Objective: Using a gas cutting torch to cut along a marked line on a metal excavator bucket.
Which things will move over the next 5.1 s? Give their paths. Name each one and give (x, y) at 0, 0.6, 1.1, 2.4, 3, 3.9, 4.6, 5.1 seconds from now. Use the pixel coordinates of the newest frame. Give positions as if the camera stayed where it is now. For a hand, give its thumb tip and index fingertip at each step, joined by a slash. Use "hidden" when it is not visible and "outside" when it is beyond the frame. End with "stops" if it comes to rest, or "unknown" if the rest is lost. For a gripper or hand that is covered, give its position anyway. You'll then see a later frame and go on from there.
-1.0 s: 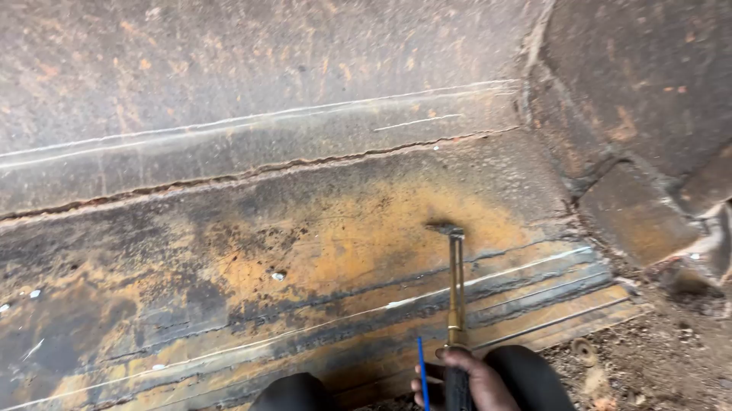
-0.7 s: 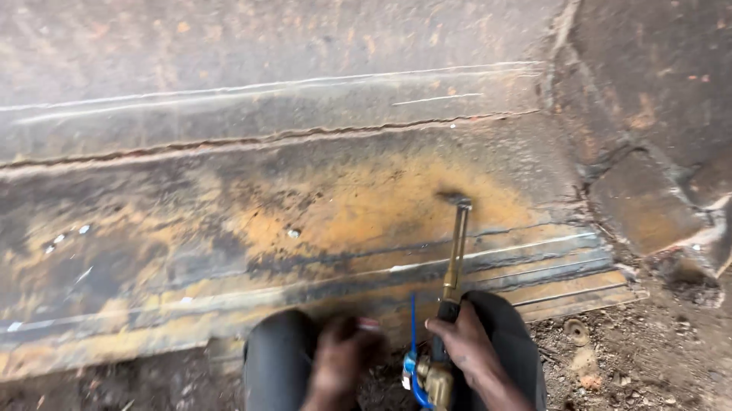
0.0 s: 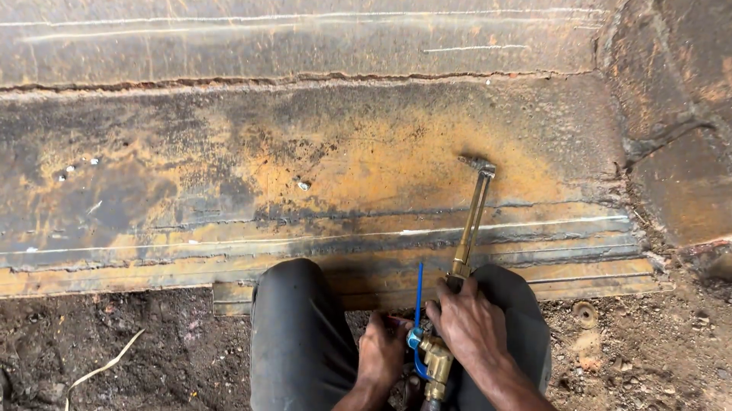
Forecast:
small red matchbox: (397, 322) (380, 283) (391, 287) (402, 291) (395, 293) (392, 327) (394, 340) (420, 287)
wooden matchstick: hidden hidden hidden (423, 285) (446, 249) (425, 166) stops
left hand: (407, 323)/(392, 316) (380, 297)/(374, 272) (388, 294)/(377, 280) (408, 295)/(403, 282) (409, 303)/(380, 256) (401, 337)/(384, 317) (400, 339)/(386, 339) (434, 295)/(431, 265)
right hand: (430, 307)/(446, 285) (415, 307)/(430, 302) (406, 293)/(395, 282) (430, 302)/(424, 299) (435, 263)/(428, 258) (454, 256)/(475, 238) (436, 288)/(446, 283) (447, 271)/(439, 275)

